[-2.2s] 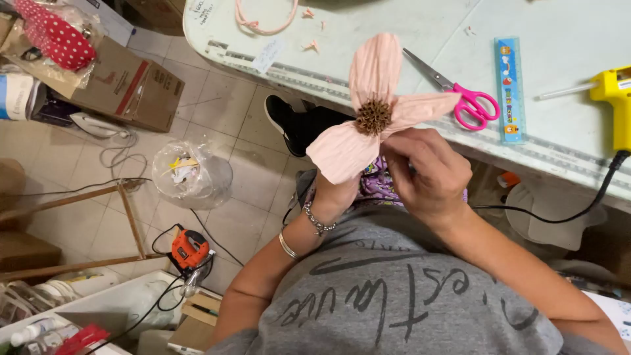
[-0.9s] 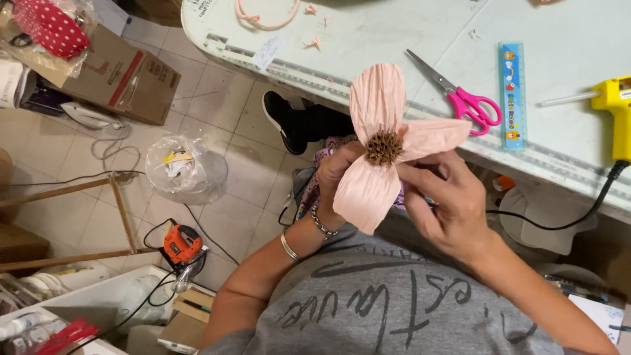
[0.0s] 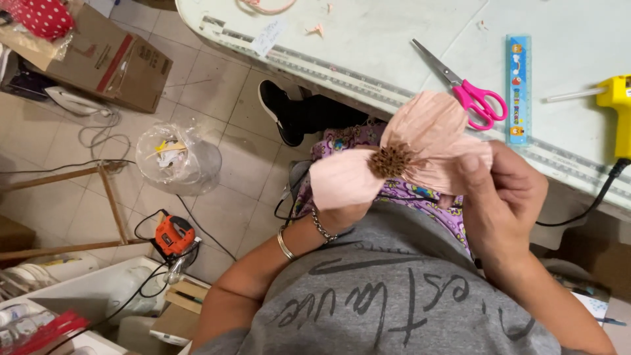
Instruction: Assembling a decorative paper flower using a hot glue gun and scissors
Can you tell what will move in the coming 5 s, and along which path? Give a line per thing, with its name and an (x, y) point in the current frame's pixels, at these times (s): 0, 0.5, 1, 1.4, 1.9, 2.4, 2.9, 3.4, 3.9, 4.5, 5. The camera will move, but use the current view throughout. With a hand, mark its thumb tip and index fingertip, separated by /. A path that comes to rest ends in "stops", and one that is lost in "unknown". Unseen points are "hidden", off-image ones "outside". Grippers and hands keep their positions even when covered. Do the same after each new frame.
pink paper flower with seed pod center: (390, 161) (386, 157) (387, 138) (390, 142) (401, 156) (405, 184) (418, 190) (427, 208) (437, 211) (426, 212) (433, 216)
single pink paper petal: (452, 164) (448, 152) (450, 163) (445, 168) (462, 168) (465, 179) (475, 186) (475, 204) (483, 208) (478, 191) (486, 194)
left hand: (381, 173)/(382, 156) (367, 177)/(369, 164) (377, 165)/(376, 150) (388, 174)/(377, 138) (393, 177)/(387, 168) (394, 181)/(388, 184) (404, 194)/(388, 192) (414, 206)/(403, 190) (424, 216)/(417, 191) (416, 214)/(409, 191) (414, 224)/(407, 190)
right hand: (469, 160)/(453, 158) (402, 197)/(412, 152) (414, 160)/(409, 161) (405, 158)/(408, 159) (414, 184)/(422, 164) (423, 183)/(424, 147) (428, 201)/(419, 172) (477, 195)/(453, 165) (471, 188)/(465, 188) (496, 148)/(464, 151) (481, 176)/(470, 189)

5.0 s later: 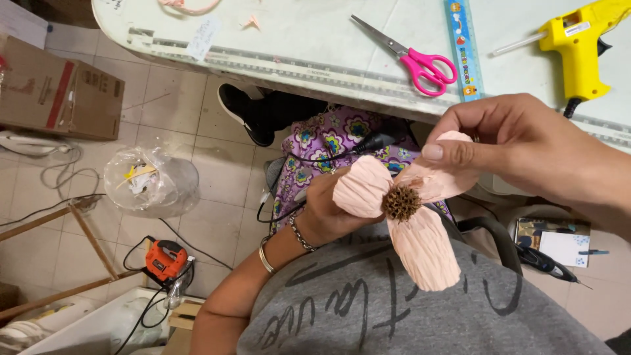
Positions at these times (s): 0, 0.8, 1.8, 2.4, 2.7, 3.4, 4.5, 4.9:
pink paper flower with seed pod center: (401, 203) (407, 210) (401, 203) (376, 179) (373, 177) (327, 144) (347, 156) (353, 161)
single pink paper petal: (444, 176) (431, 178) (428, 172) (413, 143) (415, 145) (394, 132) (371, 110) (355, 113)
left hand: (384, 214)/(371, 181) (381, 216)/(377, 190) (383, 216)/(374, 185) (369, 196)/(356, 163) (367, 184)/(360, 166) (322, 151)/(327, 131) (357, 165)/(334, 152) (351, 183)/(330, 151)
right hand: (436, 158)/(428, 172) (425, 166)/(425, 171) (420, 161)/(400, 164) (424, 181)/(402, 171) (415, 180)/(401, 180) (371, 156)/(376, 151) (376, 173)/(370, 148) (397, 184)/(398, 166)

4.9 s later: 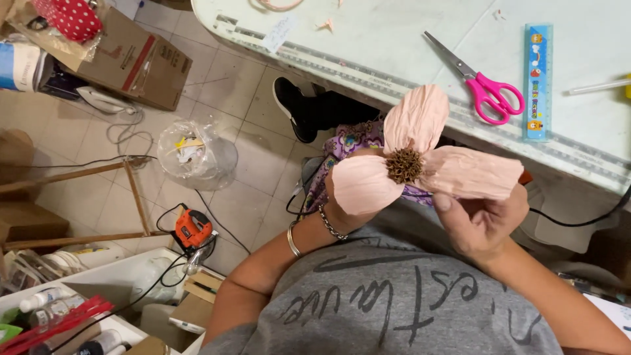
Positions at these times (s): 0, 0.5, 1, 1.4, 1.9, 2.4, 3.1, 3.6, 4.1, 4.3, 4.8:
pink paper flower with seed pod center: (403, 166) (415, 191) (406, 150) (392, 140) (370, 132) (379, 131) (394, 130) (403, 141) (409, 144) (415, 148) (418, 153)
single pink paper petal: (416, 120) (449, 152) (466, 147) (471, 142) (462, 140) (474, 128) (485, 141) (476, 145) (479, 142) (480, 144) (480, 161)
left hand: (396, 186)/(383, 152) (391, 214)/(364, 168) (401, 180)/(387, 158) (371, 142)/(383, 138) (356, 141)/(366, 132) (387, 156)/(378, 127) (398, 156)/(387, 128) (405, 162)/(398, 156) (407, 165)/(404, 146) (415, 177)/(405, 147) (409, 173)/(406, 159)
right hand: (445, 195)/(451, 178) (439, 201)/(426, 201) (428, 169)/(429, 162) (435, 151)/(436, 152) (436, 142)/(439, 138) (440, 146)/(431, 133) (445, 148)/(444, 140) (449, 157)/(447, 154) (441, 155)/(439, 152) (439, 158)/(438, 155) (441, 165)/(467, 137)

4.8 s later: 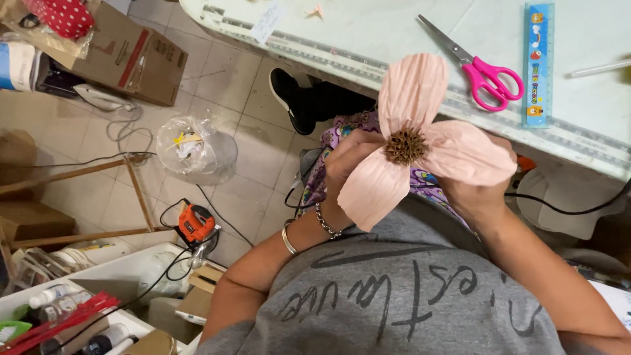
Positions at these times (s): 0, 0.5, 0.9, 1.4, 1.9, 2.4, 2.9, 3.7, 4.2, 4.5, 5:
pink paper flower with seed pod center: (404, 147) (409, 149) (407, 159) (410, 171) (403, 162) (398, 158) (398, 159) (403, 173) (382, 155) stops
single pink paper petal: (468, 153) (471, 157) (466, 157) (466, 144) (464, 155) (461, 153) (458, 166) (463, 159) (442, 146) (433, 138) (428, 130)
left hand: (395, 168)/(393, 153) (398, 171)/(394, 157) (391, 160)/(389, 168) (392, 178)/(386, 178) (390, 170)/(380, 172) (383, 160)/(379, 172) (390, 168)/(378, 175) (386, 175)/(383, 177) (375, 168)/(366, 170) (369, 166)/(369, 164) (371, 170)/(375, 156)
right hand: (430, 158)/(455, 129) (427, 158)/(445, 133) (420, 157)/(434, 137) (483, 183)/(461, 137) (457, 175)/(449, 161) (433, 187)/(435, 169) (426, 190)/(425, 179) (464, 169)/(445, 156) (419, 218)/(469, 187) (425, 183)/(435, 185) (424, 168)/(448, 167)

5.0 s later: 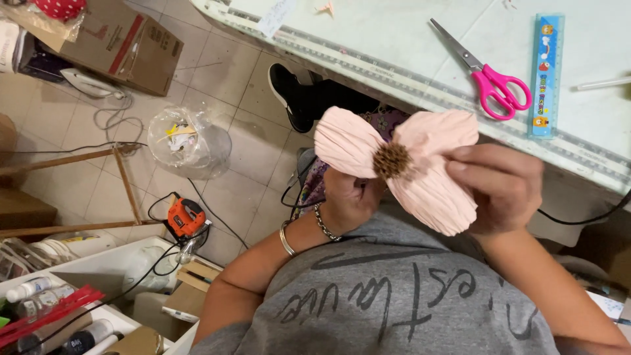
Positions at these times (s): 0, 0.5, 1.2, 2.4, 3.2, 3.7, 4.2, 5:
pink paper flower with seed pod center: (390, 160) (400, 176) (411, 165) (413, 179) (411, 170) (407, 166) (429, 190) (406, 167)
single pink paper petal: (439, 131) (437, 130) (450, 122) (457, 138) (467, 133) (455, 150) (472, 152) (442, 132)
left hand: (377, 170)/(384, 156) (394, 186)/(389, 158) (400, 174)/(394, 156) (394, 182)/(377, 162) (392, 173)/(389, 161) (399, 168)/(392, 172) (409, 192)/(410, 181) (395, 169)/(388, 166)
right hand: (436, 170)/(462, 170) (497, 171)/(482, 164) (469, 220)/(469, 162) (458, 200)/(447, 172) (485, 150)/(460, 152) (452, 208)/(427, 165) (457, 153)/(435, 144) (499, 139)/(455, 88)

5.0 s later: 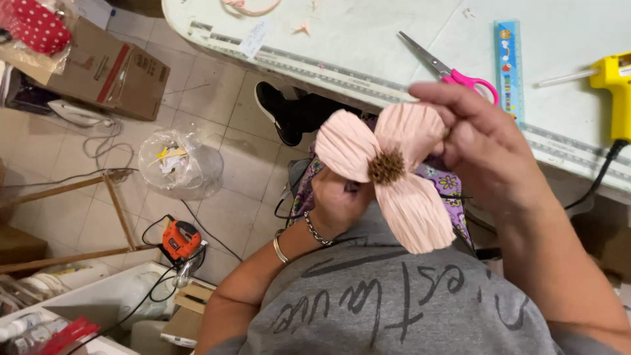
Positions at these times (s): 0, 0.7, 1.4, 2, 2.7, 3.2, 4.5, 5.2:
pink paper flower with seed pod center: (385, 168) (347, 117) (356, 127) (396, 124) (341, 63) (342, 73) (309, 115) (312, 118)
single pink paper petal: (409, 131) (420, 97) (424, 111) (446, 98) (430, 84) (405, 77) (378, 93) (365, 72)
yellow hot glue gun: (615, 85) (615, 85) (615, 85) (615, 85) (615, 85) (615, 85) (472, 183) (456, 170)
left hand: (375, 170)/(368, 168) (360, 144)/(350, 120) (359, 155)/(347, 152) (394, 147)/(381, 137) (364, 103)/(365, 81) (396, 113)/(391, 122) (360, 131)/(368, 135) (366, 135)/(373, 118)
right hand: (458, 133)/(418, 90) (401, 147)/(404, 141) (395, 152)/(399, 153) (419, 137)/(426, 122) (436, 111)/(438, 100) (434, 112)/(428, 97) (447, 204)/(455, 181) (438, 185)/(445, 176)

